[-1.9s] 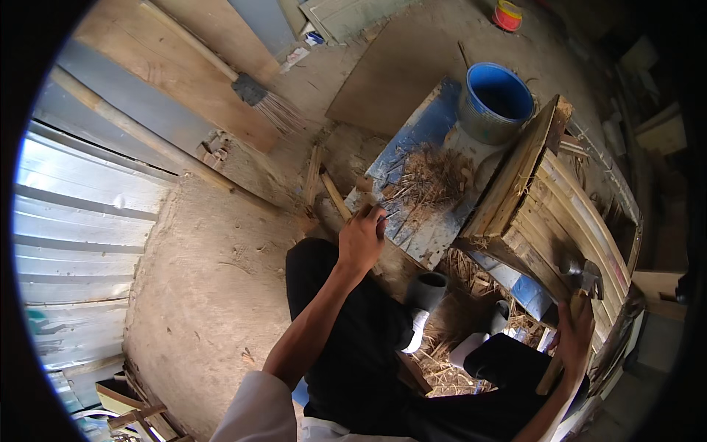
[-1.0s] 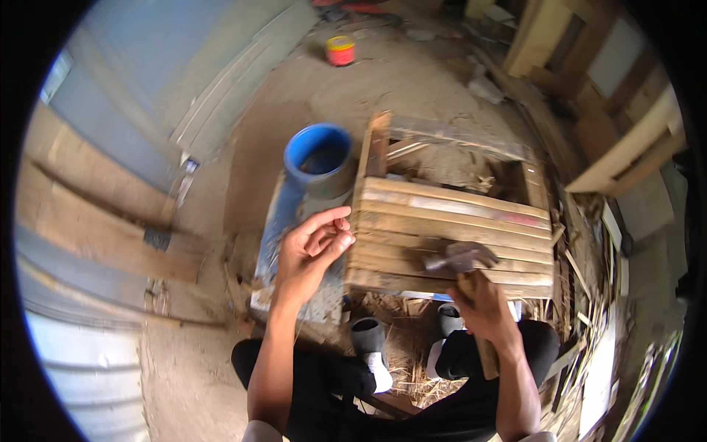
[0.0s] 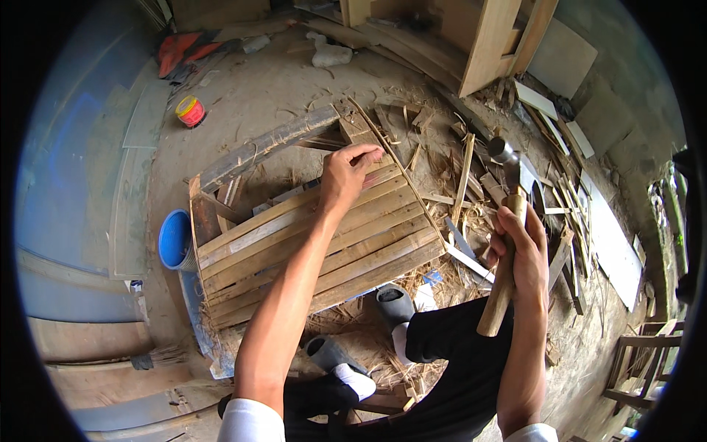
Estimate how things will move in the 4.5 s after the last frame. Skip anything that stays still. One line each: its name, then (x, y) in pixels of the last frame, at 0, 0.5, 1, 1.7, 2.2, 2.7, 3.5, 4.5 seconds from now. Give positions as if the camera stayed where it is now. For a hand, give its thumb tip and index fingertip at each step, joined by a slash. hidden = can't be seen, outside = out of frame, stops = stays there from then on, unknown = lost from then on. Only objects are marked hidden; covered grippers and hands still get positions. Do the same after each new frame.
claw hammer with wooden handle: (514, 210) (444, 177) (424, 153) (452, 108) (451, 103) (409, 117) (434, 147) (379, 235)
tan bamboo slat: (289, 204) (290, 205) (288, 204) (290, 207) (292, 208) (294, 207) (294, 209) (273, 206)
left hand: (380, 152)/(378, 149) (387, 156)/(382, 152) (390, 156)/(387, 155) (356, 159)/(341, 167) (357, 164)/(337, 196) (351, 161)/(340, 192) (352, 161)/(342, 191) (245, 301)/(241, 286)
right hand: (505, 207)/(502, 211) (432, 189)/(440, 176) (420, 165)/(426, 149) (441, 123)/(450, 124) (432, 114)/(446, 131) (390, 123)/(416, 135) (424, 151)/(433, 166) (362, 220)/(377, 242)

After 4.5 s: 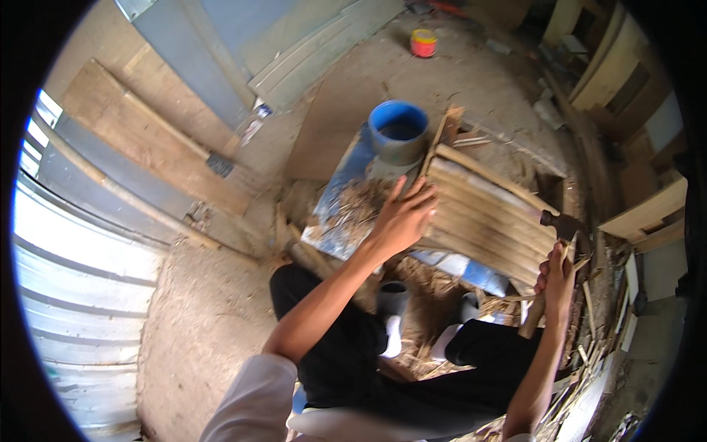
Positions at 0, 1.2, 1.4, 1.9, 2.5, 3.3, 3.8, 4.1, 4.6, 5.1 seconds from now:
claw hammer with wooden handle: (556, 260) (527, 247) (525, 241) (513, 238) (515, 247) (521, 247) (507, 186) (474, 165) (483, 163) (480, 167)
tan bamboo slat: (499, 180) (499, 180) (499, 180) (499, 180) (499, 180) (509, 189) stops
left hand: (428, 215)/(434, 203) (344, 213)/(344, 212) (342, 209)/(342, 207) (424, 155)/(428, 148) (432, 144)/(431, 142) (442, 148)/(442, 145) (442, 156)/(443, 154) stops
right hand: (558, 245)/(548, 262) (515, 247)/(532, 245) (512, 242)/(527, 241) (503, 235)/(514, 239) (511, 242)/(510, 254) (514, 241)/(513, 258) (497, 191)/(501, 198) (468, 170)/(477, 171) (474, 166)/(483, 168) (475, 171)/(481, 171)

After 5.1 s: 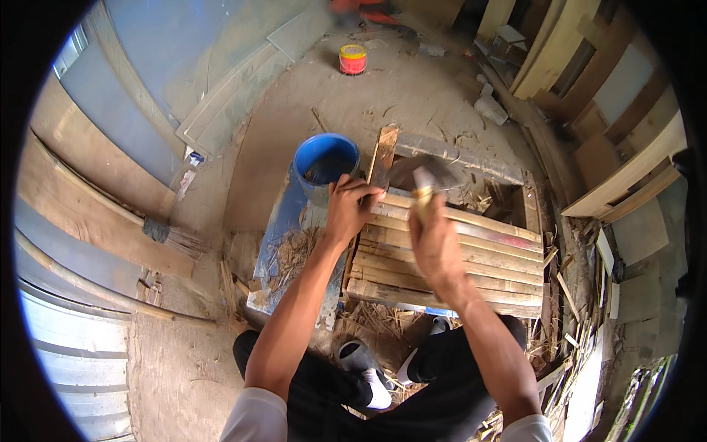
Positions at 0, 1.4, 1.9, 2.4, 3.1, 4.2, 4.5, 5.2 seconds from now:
claw hammer with wooden handle: (424, 201) (452, 193) (423, 204) (404, 205) (409, 206) (404, 240) (408, 247) (420, 314)
left hand: (377, 195)/(379, 193) (362, 224)/(357, 210) (358, 233)/(358, 219) (358, 231)/(357, 217) (357, 232)/(358, 219) (343, 227)/(349, 222) (315, 235)/(328, 222) (293, 240)/(307, 222)
right hand: (419, 208)/(426, 205) (433, 198)/(440, 197) (415, 207)/(429, 198) (404, 210)/(413, 204) (406, 213)/(422, 205) (403, 248)/(414, 238) (401, 260)/(416, 247) (406, 315)/(425, 299)

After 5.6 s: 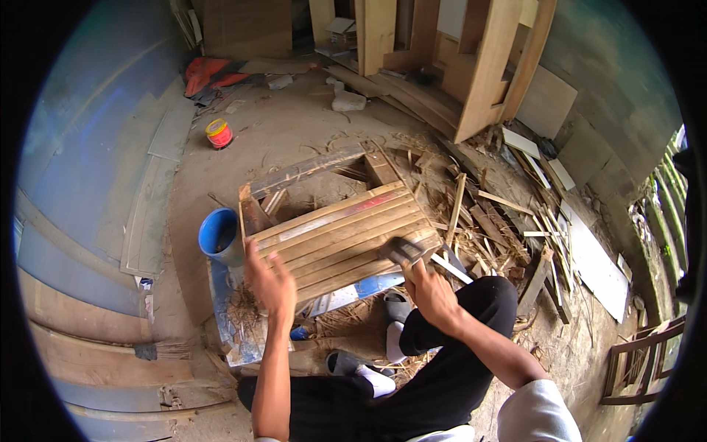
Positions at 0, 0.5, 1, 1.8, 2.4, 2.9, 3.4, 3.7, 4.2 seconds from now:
claw hammer with wooden handle: (413, 269) (444, 227) (458, 243) (476, 222) (449, 304) stops
left hand: (271, 255)/(252, 241) (350, 228)/(335, 208) (354, 227)/(338, 207) (350, 226)/(335, 207) (450, 230)/(450, 204) (443, 232)/(436, 226) (446, 239)/(438, 232) stops
right hand: (408, 277)/(417, 265) (442, 237)/(454, 233) (451, 256)/(460, 251) (464, 226)/(471, 241) (452, 312)/(452, 317) (489, 273)/(487, 277) (527, 234)/(530, 232) (485, 210)/(487, 194) (473, 206)/(472, 200)

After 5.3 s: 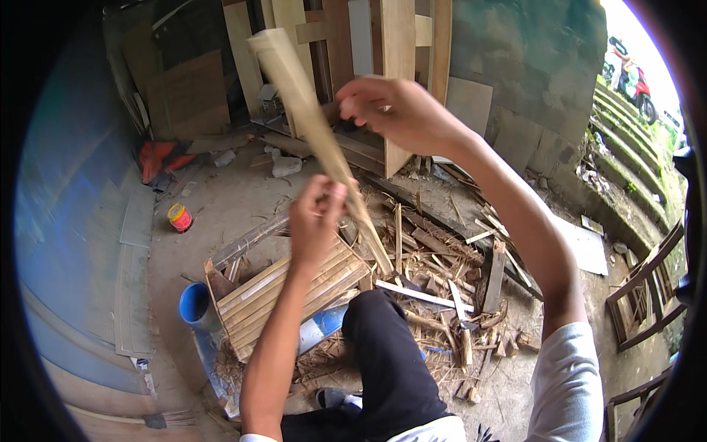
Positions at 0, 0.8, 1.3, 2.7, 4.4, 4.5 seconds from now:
pale bamboo slat: (331, 166) (263, 237) (429, 202) (442, 268) stops
left hand: (340, 188)/(345, 184) (262, 242)/(266, 236) (369, 210)/(367, 201) (349, 248)/(350, 252) (354, 263)/(348, 251) (354, 263)/(348, 251)
right hand: (353, 112)/(348, 105) (336, 236)/(335, 239) (425, 200)/(421, 204) (375, 295)/(376, 294) (509, 318)/(519, 318) (514, 316)/(528, 315)

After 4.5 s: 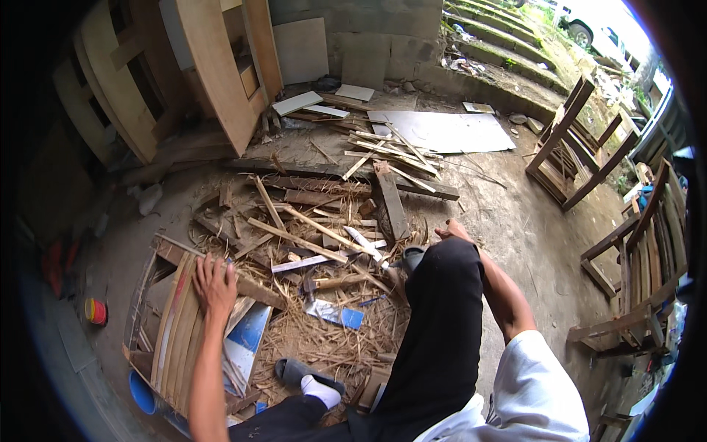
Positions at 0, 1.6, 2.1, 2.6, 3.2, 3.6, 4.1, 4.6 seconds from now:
bundle of bamboo slats: (389, 156) (387, 151) (333, 174) (312, 201) stops
long bamboo slat: hidden hidden hidden (348, 184) (341, 206) (299, 226) (299, 195) (300, 207)
narrow bamboo slat: hidden hidden hidden (370, 135) (355, 157) (321, 167) stops
thin bamboo slats: hidden hidden (389, 155) (389, 155) (389, 155) (391, 153) (370, 133) (341, 188)
left hand: (230, 270)/(219, 260) (408, 165)/(390, 171) (366, 191)/(367, 194) (350, 211)/(334, 203) (343, 211)/(340, 210) (300, 237)/(297, 236) (304, 204)/(296, 214) (315, 205)/(312, 205)
right hand: (431, 231)/(447, 222) (423, 170)/(424, 164) (388, 219)/(386, 205) (382, 153)/(388, 148) (387, 147)/(390, 136) (389, 168)/(389, 149) (381, 146)/(377, 140) (351, 168)/(352, 159)

